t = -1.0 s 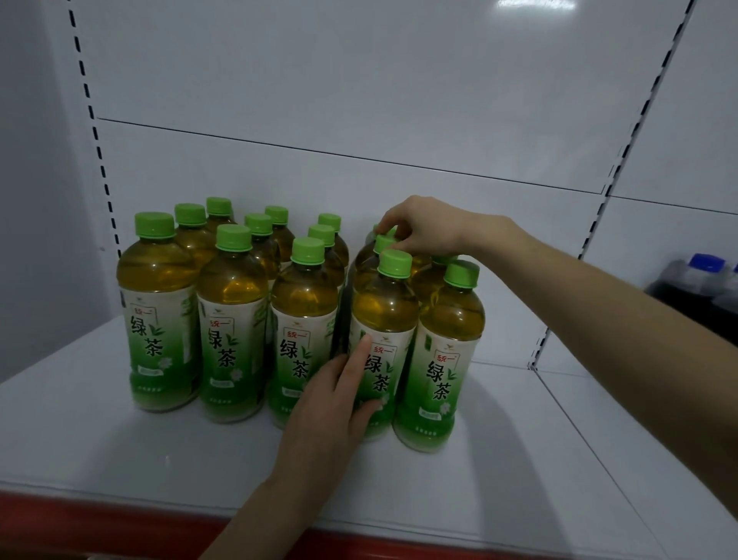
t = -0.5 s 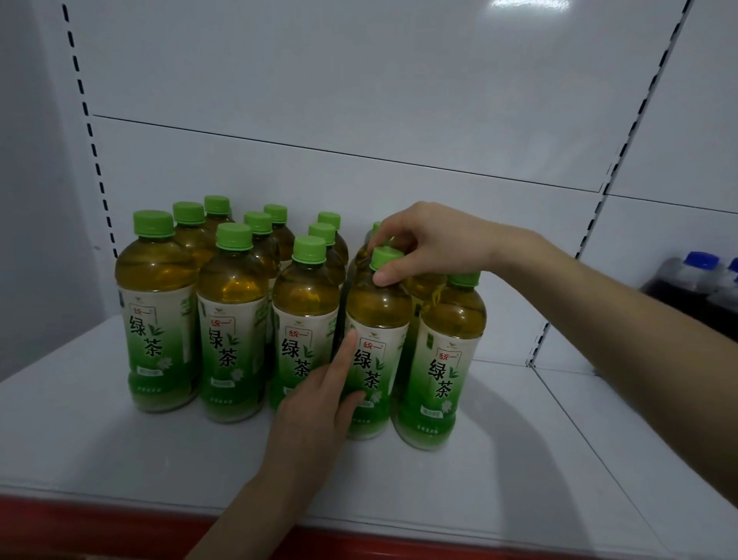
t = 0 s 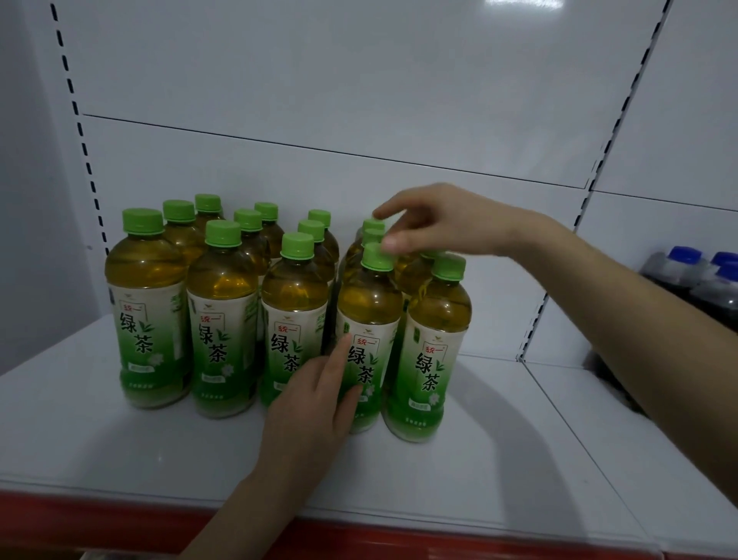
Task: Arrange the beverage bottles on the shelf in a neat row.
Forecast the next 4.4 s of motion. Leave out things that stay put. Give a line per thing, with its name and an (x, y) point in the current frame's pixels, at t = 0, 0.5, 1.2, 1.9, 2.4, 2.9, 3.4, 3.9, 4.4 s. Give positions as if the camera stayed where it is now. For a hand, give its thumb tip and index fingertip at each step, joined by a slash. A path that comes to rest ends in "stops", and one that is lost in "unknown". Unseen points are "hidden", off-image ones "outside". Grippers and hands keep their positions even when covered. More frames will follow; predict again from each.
left hand: (362, 386)/(346, 333) (433, 399)/(414, 343) (405, 393)/(396, 347) (367, 378)/(338, 324) (435, 391)/(410, 337) (422, 400)/(405, 347) (422, 402)/(411, 346) (425, 406)/(412, 349) (413, 413)/(394, 356)
right hand: (380, 243)/(368, 216) (426, 225)/(423, 210) (416, 216)/(417, 210) (364, 269)/(361, 252) (427, 214)/(430, 204) (412, 233)/(413, 227) (414, 231)/(412, 218) (425, 249)/(424, 236) (437, 267)/(439, 261)

